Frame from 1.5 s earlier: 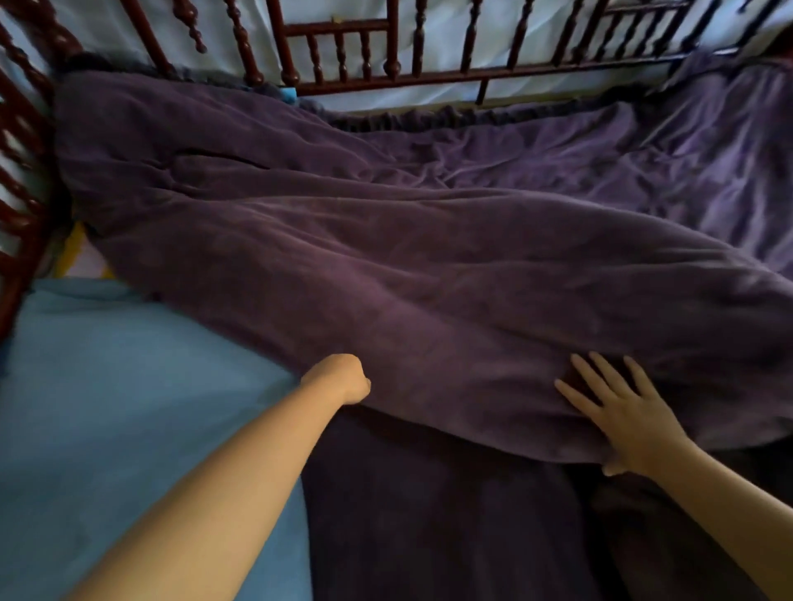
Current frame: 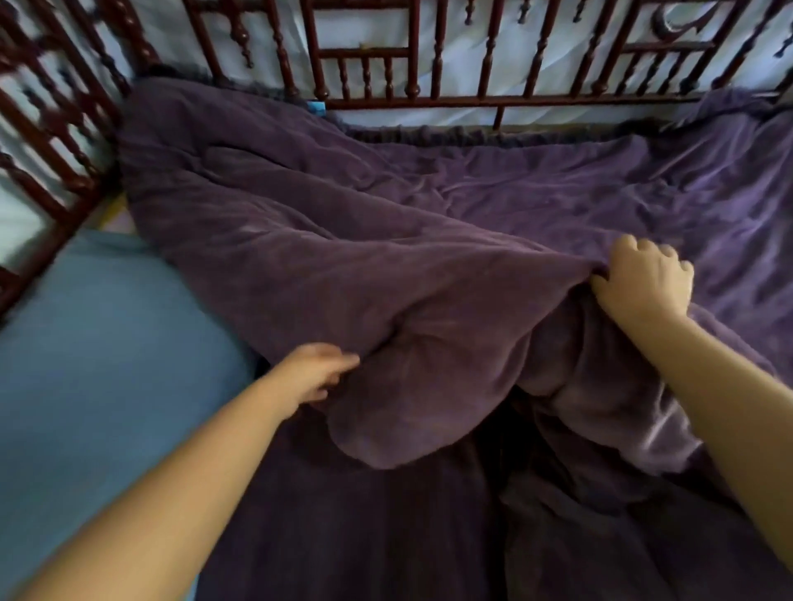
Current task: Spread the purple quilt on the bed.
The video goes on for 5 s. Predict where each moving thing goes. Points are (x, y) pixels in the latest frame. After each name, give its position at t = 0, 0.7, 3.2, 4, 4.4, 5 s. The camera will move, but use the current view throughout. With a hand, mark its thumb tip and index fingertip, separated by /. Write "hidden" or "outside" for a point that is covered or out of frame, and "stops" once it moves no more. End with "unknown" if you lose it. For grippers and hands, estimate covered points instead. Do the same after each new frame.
purple quilt: (483, 260) (497, 304) hidden (60, 571) (97, 440) outside
left hand: (358, 356)/(357, 354) (430, 426)/(368, 397) unknown
right hand: (596, 267)/(614, 254) (589, 482)/(561, 414) unknown

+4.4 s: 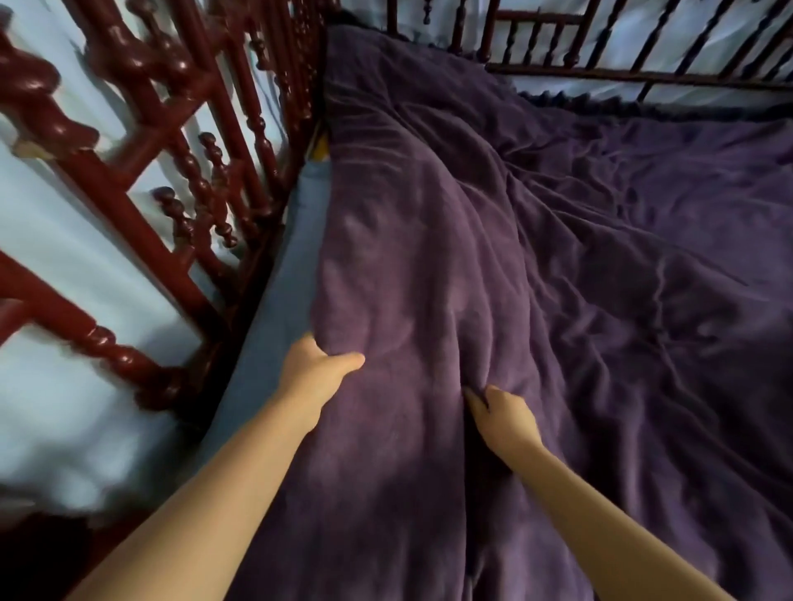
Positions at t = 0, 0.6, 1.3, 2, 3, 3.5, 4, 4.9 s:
purple quilt: (545, 297) (547, 373) (685, 345) (772, 299) outside outside outside outside
left hand: (360, 357)/(349, 344) (214, 442)/(176, 359) (641, 501)/(629, 476) outside outside outside outside outside
right hand: (468, 386)/(482, 412) (392, 453)/(418, 456) outside outside outside outside outside outside

